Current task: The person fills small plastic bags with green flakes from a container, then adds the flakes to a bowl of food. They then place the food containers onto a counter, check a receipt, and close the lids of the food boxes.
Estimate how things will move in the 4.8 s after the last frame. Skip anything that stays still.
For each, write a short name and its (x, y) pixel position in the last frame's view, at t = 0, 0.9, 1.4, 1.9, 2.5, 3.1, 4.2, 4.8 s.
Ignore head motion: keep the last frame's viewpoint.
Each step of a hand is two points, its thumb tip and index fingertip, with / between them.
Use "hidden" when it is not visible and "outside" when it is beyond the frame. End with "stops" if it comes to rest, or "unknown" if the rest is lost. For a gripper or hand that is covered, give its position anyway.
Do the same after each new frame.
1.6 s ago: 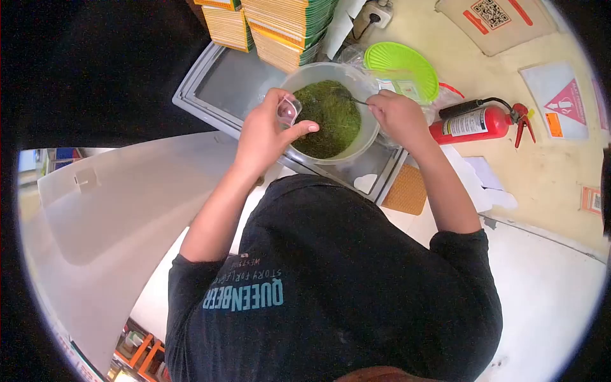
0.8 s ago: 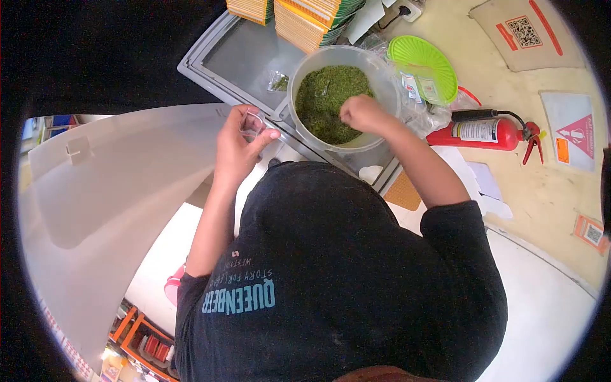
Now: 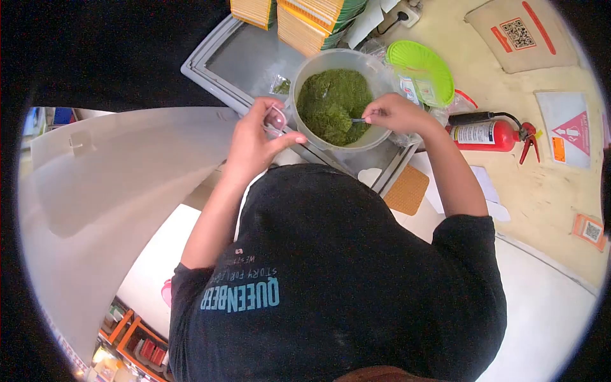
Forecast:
black long-handled spoon: (357, 120) (422, 88) (395, 110) (396, 104) (397, 95) (420, 77) (406, 147) (406, 147)
small clear zip bag of green flakes: (275, 120) (365, 74) (357, 63) (351, 66) (338, 80) (359, 66) (401, 63) (430, 75)
left hand: (304, 138)/(280, 108) (386, 90)/(369, 63) (377, 80)/(372, 59) (368, 64)/(368, 49) (355, 96)/(338, 74) (384, 77)/(362, 50) (370, 16)/(385, 36) (430, 31)/(459, 69)
right hand: (369, 121)/(368, 118) (428, 107)/(424, 93) (407, 119)/(405, 116) (361, 117)/(360, 118) (407, 105)/(402, 95) (426, 97)/(424, 81) (432, 65)/(438, 61) (465, 59)/(465, 60)

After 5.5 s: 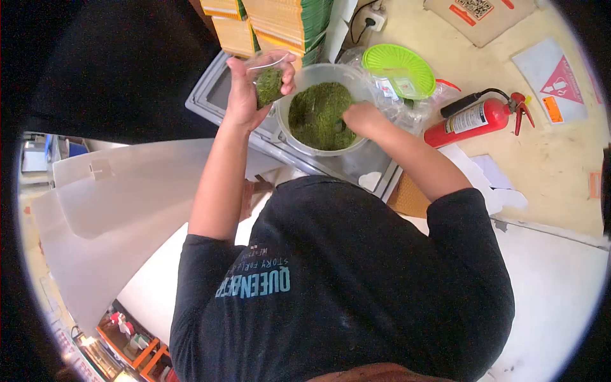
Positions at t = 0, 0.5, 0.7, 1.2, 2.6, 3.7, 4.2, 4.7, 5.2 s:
black long-handled spoon: (343, 123) (344, 131) (344, 135) (368, 68) (318, 112) stops
small clear zip bag of green flakes: (266, 81) (247, 100) (257, 96) (312, 73) (361, 62) (358, 53) (367, 66) (378, 81) (378, 92)
left hand: (220, 60)/(294, 60) (205, 93)/(270, 76) (221, 88)/(276, 73) (309, 77)/(312, 63) (316, 50)/(323, 37) (347, 23)/(352, 23) (375, 42)/(369, 41) (382, 57)/(373, 54) (374, 68)/(370, 67)
right hand: (350, 124)/(351, 120) (343, 131)/(345, 131) (351, 131)/(351, 128) (381, 77)/(379, 70) (377, 63)/(381, 61) (385, 26)/(381, 28) (389, 33)/(383, 34) (392, 41)/(388, 46) (398, 62)/(391, 62)

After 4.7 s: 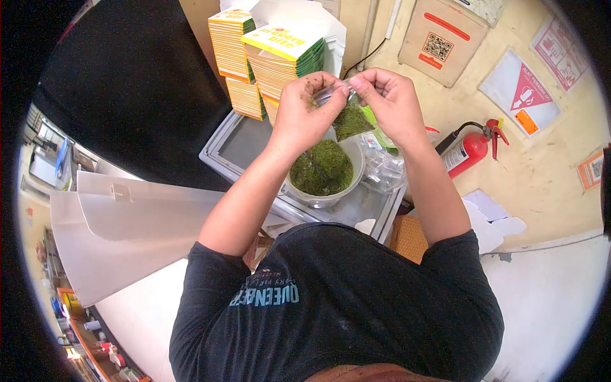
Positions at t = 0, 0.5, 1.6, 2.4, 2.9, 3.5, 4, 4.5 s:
small clear zip bag of green flakes: (348, 114) (350, 124) (357, 216) stops
small clear zip bag of green flakes: hidden hidden (282, 164) (276, 221) (247, 267) (199, 315) stops
left hand: (346, 93)/(341, 93) (343, 103)/(341, 104) (277, 166)/(273, 166) (271, 295)/(270, 295) (293, 328)/(289, 326) (195, 321)/(189, 315) (193, 320)/(198, 316) (198, 317)/(203, 318)
right hand: (352, 81)/(352, 87) (358, 96)/(355, 98) (386, 238)/(388, 237) (282, 218)/(280, 214) (244, 256)/(243, 253) (186, 311)/(188, 311) (200, 324)/(196, 320) (202, 323)/(198, 318)

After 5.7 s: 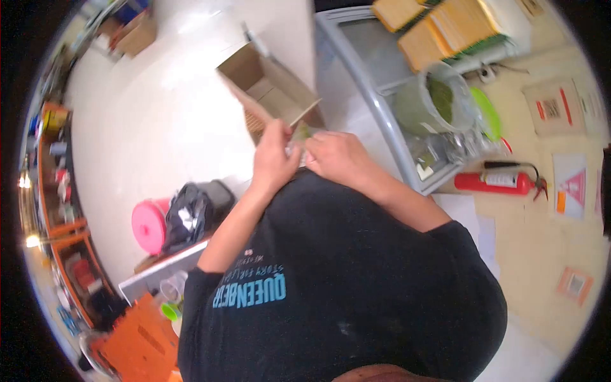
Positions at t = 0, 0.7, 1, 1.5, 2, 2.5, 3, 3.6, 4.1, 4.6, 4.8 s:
black long-handled spoon: hidden (460, 86) (432, 88) (455, 103) (447, 101) (469, 99) (521, 97) (483, 92) (450, 113) (497, 97) (516, 93)
small clear zip bag of green flakes: (301, 137) (383, 116) (417, 113) (420, 102) (422, 97) (443, 86) (478, 82) (473, 68) (463, 69) (461, 70) (470, 76)
left hand: (295, 145)/(287, 135) (394, 123)/(390, 106) (437, 126)/(411, 108) (442, 117)/(408, 96) (442, 109)/(407, 89) (463, 106)/(436, 80) (488, 96)/(479, 80) (484, 87)/(478, 70) (475, 83)/(466, 67) (471, 86)/(465, 69) (481, 94)/(472, 75)
right hand: (310, 154)/(314, 149) (429, 106)/(429, 108) (426, 98)/(429, 99) (449, 107)/(447, 104) (444, 103)/(445, 102) (463, 99)/(461, 101) (515, 97)/(516, 96) (476, 94)/(475, 91) (445, 121)/(444, 121) (493, 95)/(491, 95) (510, 94)/(509, 92)

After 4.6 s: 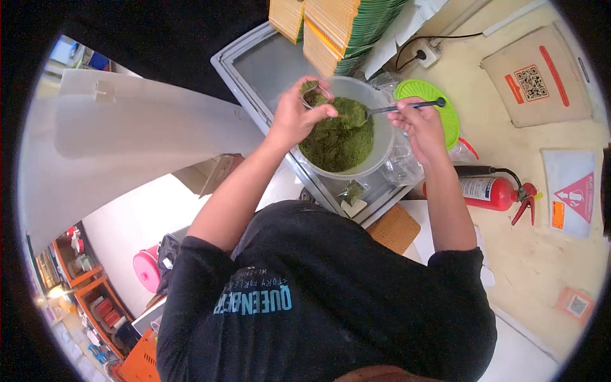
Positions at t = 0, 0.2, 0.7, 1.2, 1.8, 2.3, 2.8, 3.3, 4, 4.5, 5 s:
black long-handled spoon: (397, 108) (416, 99) (423, 111) (346, 158) hidden hidden hidden hidden hidden hidden hidden
small clear zip bag of green flakes: (313, 95) (336, 95) (337, 93) (336, 94) (386, 104) (392, 72) (397, 79) (400, 90) (398, 124) (393, 156) (398, 158)
left hand: (338, 111)/(325, 87) (362, 117)/(345, 89) (359, 111)/(348, 87) (346, 103)/(352, 84) (371, 130)/(378, 73) (407, 87)/(416, 59) (398, 50)/(394, 44) (407, 60)/(401, 57) (377, 96)/(370, 97) (394, 142)/(390, 136) (406, 146)/(401, 140)
right hand: (399, 102)/(397, 103) (416, 98)/(416, 94) (411, 113)/(413, 104) (370, 118)/(366, 97) (400, 90)/(409, 84) (423, 60)/(419, 65) (424, 53)/(420, 58) (418, 61)/(413, 59) (428, 110)/(424, 108) (415, 145)/(410, 143) (414, 148)/(411, 145)

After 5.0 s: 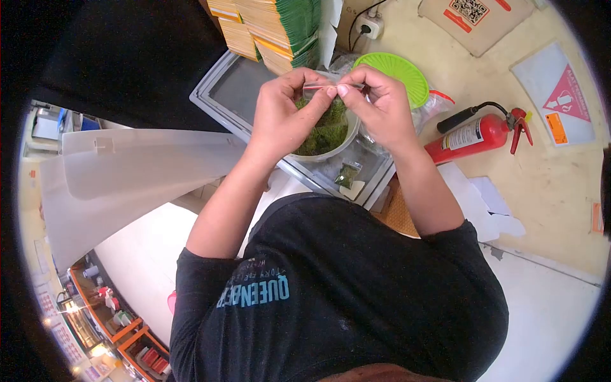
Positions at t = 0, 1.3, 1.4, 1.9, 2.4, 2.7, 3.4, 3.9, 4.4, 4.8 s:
small clear zip bag of green flakes: (347, 174) (259, 210) (217, 239) (210, 254) (224, 227) (211, 232) (157, 282) (146, 274) (118, 261) (108, 264)
small clear zip bag of green flakes: (330, 105) (227, 241) (229, 244) (209, 251) (223, 226) (212, 231) (162, 279) (150, 271) (121, 259) (112, 261)
round lime-green lid: (395, 79) (395, 79) (395, 79) (389, 79) (360, 81) (303, 111) (314, 102) (266, 112) (304, 133) (139, 242)
clear packet of empty zip bags: hidden hidden hidden (382, 94) (365, 96) (297, 129) (332, 117) hidden hidden hidden
left hand: (331, 91)/(328, 89) (227, 241)/(225, 239) (228, 248)/(227, 245) (201, 245)/(206, 245) (216, 221)/(219, 221) (204, 226)/(206, 225) (160, 274)/(160, 273) (145, 265)/(147, 266) (117, 254)/(119, 255) (105, 257)/(107, 256)
right hand: (340, 90)/(340, 90) (271, 208)/(276, 202) (224, 234)/(228, 227) (405, 112)/(395, 97) (370, 116)/(371, 95) (301, 162)/(294, 148) (314, 113)/(319, 103) (251, 105)/(261, 97) (313, 83)/(321, 84) (153, 237)/(157, 236)

